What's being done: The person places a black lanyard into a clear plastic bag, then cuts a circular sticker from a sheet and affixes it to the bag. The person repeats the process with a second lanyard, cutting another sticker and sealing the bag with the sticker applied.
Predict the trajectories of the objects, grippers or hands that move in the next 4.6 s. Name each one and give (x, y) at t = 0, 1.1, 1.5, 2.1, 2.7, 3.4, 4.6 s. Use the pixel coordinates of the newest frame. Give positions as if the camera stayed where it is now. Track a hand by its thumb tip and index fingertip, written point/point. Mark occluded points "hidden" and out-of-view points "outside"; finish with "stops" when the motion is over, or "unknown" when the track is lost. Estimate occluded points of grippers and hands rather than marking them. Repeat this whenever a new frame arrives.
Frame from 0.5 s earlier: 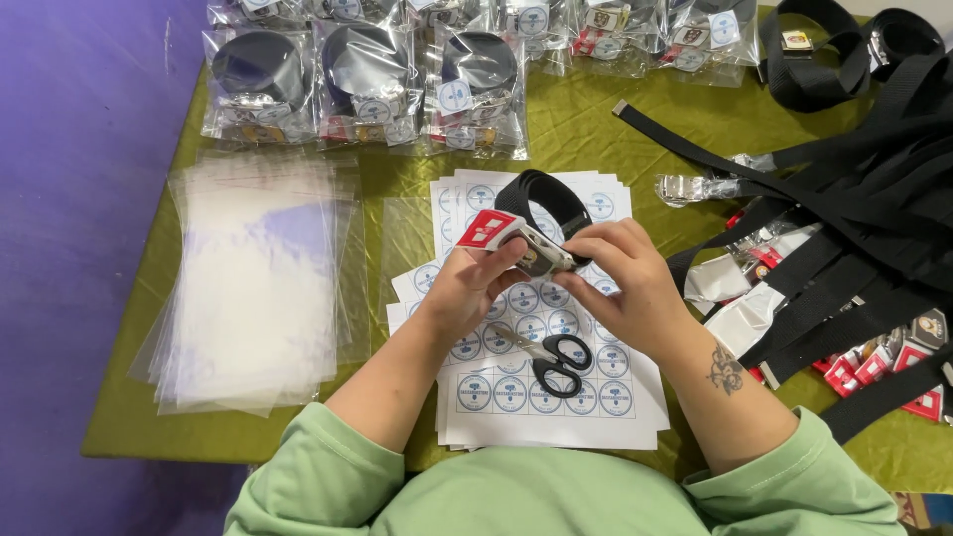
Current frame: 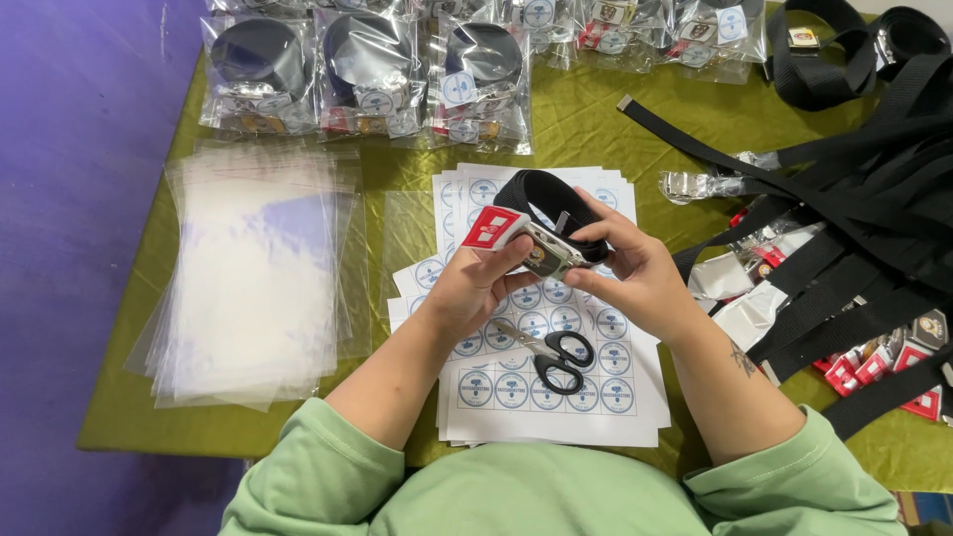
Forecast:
coiled black strap with buckle and red tag: (539, 225) (634, 153) (641, 146) (614, 160) (586, 175) (587, 173) (623, 161)
clear plastic bag: (471, 235) (492, 236) (492, 229) (489, 233) (469, 246) (471, 242) (474, 233)
left hand: (532, 236)/(536, 221) (538, 252)/(542, 242) (532, 246)/(542, 232) (548, 268)/(554, 245) (564, 289)/(570, 271) (559, 271)/(572, 265) (509, 242)/(520, 202)
right hand: (565, 281)/(570, 245) (670, 186)/(663, 198) (679, 179)/(670, 196) (654, 190)/(647, 205) (624, 209)/(612, 223) (626, 207)/(614, 216) (665, 192)/(652, 207)

